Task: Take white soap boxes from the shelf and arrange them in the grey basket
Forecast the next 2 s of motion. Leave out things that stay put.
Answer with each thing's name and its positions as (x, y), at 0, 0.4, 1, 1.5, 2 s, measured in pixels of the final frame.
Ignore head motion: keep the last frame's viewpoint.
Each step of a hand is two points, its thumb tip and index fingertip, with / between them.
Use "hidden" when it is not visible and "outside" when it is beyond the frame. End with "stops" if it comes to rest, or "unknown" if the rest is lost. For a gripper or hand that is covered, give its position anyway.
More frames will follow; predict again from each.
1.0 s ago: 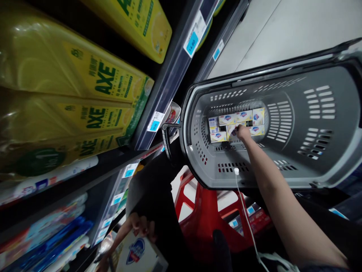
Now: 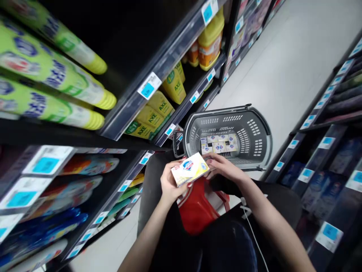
white soap box: (190, 168) (198, 224) outside hidden (194, 157)
left hand: (191, 183)/(181, 166) (197, 251)/(184, 210) outside unknown
right hand: (207, 161)/(202, 160) (223, 239)/(217, 197) outside/(171, 268) unknown

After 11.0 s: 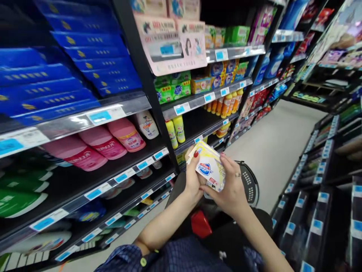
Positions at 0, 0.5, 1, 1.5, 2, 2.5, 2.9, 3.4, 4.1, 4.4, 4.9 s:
grey shopping basket: (247, 184) (247, 184) (227, 176) (227, 183) (225, 186) (229, 184) (230, 181) (233, 183) stops
white soap box: (209, 169) (192, 198) (190, 185) (178, 187) (180, 189) (178, 189) (184, 189) (202, 185) (224, 201) (221, 198) (303, 212)
white soap box: (195, 153) hidden hidden hidden hidden hidden hidden hidden (217, 220) (213, 213) (214, 214)
left hand: (198, 153)/(197, 148) (187, 207)/(182, 179) (190, 194)/(187, 174) (185, 189)/(177, 176) (185, 192)/(178, 178) (183, 190)/(176, 179) (188, 189)/(181, 180) (201, 191)/(198, 173) (217, 214)/(216, 187) (215, 198)/(217, 189) (213, 203)/(216, 196)
right hand: (206, 183)/(222, 157) (193, 207)/(200, 183) (222, 195)/(228, 187) (220, 208)/(221, 205) (215, 209)/(215, 205) (216, 202)/(217, 199) (213, 195)/(216, 193) (218, 179)/(217, 171) (227, 214)/(234, 191) (230, 194)/(229, 193) (270, 185)/(258, 187)

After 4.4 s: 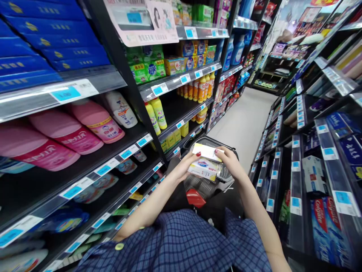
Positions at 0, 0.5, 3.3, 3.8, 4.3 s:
white soap box: (208, 153) (260, 144) (211, 172) (211, 172) (214, 172)
white soap box: (203, 168) (203, 171) hidden hidden (183, 163)
left hand: (203, 154)/(203, 153) (201, 162)/(203, 159) unknown
right hand: (214, 150)/(213, 153) (241, 136)/(233, 142) (211, 169)/(213, 169) (211, 169)/(213, 169) (216, 158)/(215, 159)

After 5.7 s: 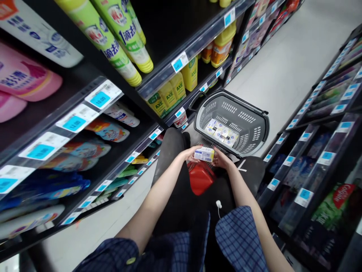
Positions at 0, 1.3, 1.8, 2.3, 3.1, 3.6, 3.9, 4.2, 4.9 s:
white soap box: (204, 154) hidden hidden hidden (223, 141) stops
left hand: (202, 147)/(203, 154) (175, 136)/(164, 131) stops

